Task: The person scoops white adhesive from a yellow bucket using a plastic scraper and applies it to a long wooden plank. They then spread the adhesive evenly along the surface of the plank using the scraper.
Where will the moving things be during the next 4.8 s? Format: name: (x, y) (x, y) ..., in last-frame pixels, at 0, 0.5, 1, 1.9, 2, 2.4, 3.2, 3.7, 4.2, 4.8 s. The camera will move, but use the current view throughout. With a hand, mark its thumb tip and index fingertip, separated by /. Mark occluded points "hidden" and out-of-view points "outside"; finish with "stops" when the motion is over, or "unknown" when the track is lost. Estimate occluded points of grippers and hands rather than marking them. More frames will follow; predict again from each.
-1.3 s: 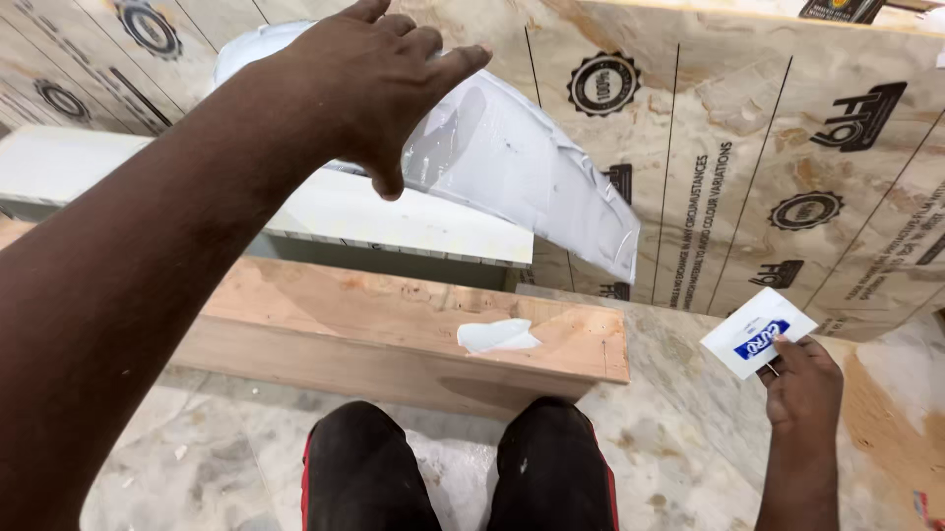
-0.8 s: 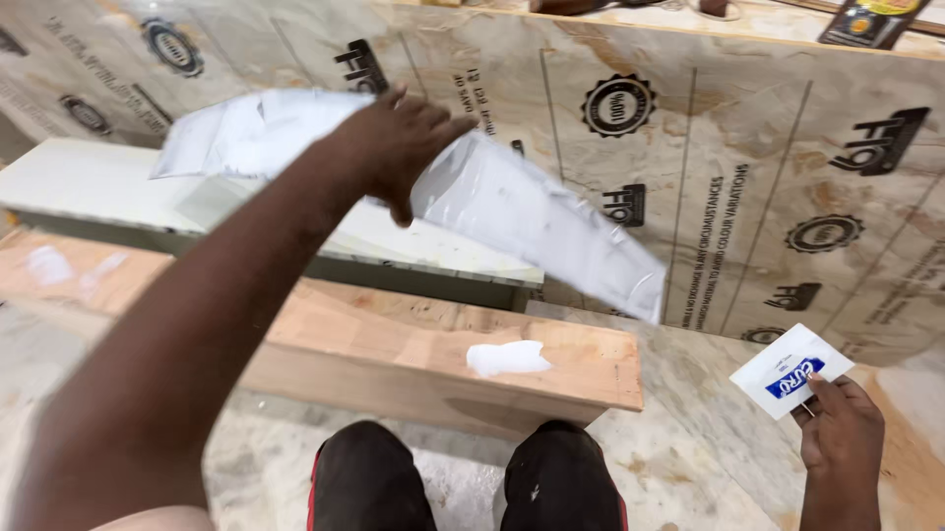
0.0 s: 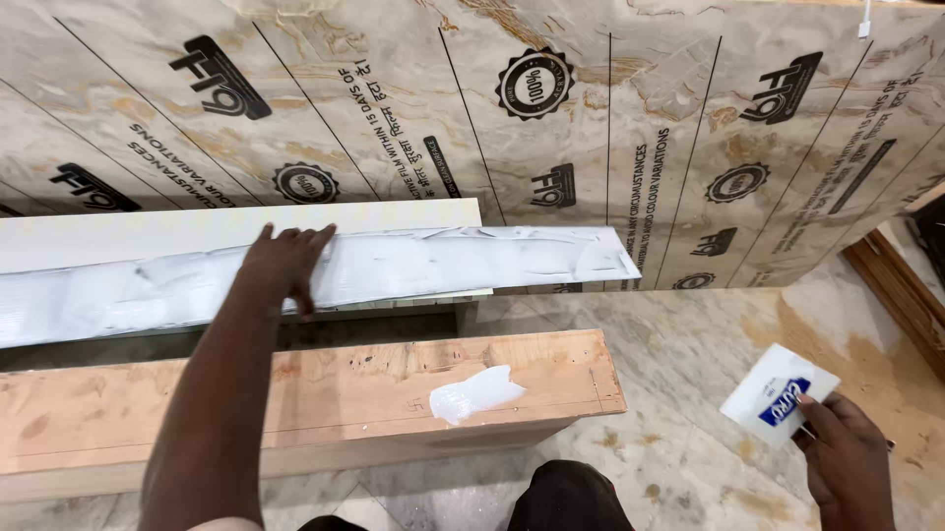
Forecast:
long laminate strip coated with white adhesive: (266, 277) (228, 285) stops
white plastic scraper with blue logo: (780, 395) (687, 317) (587, 221) (559, 245) (566, 249) (610, 280) (419, 265) (286, 255) (337, 290) (467, 221)
left hand: (304, 321)/(331, 224) (226, 339)/(249, 229) (401, 326)/(387, 302) (400, 334)/(385, 307) (400, 334)/(385, 306) (401, 334)/(384, 306) (406, 336)/(385, 308) (397, 339)/(381, 316) (404, 340)/(386, 313) (405, 340)/(391, 343)
right hand: (805, 399)/(797, 398) (704, 314)/(702, 307) (594, 214)/(597, 206) (578, 246)/(572, 241) (590, 254)/(582, 250) (632, 268)/(625, 260) (465, 239)/(472, 234) (304, 247)/(294, 246) (357, 275)/(348, 282) (484, 212)/(477, 202)

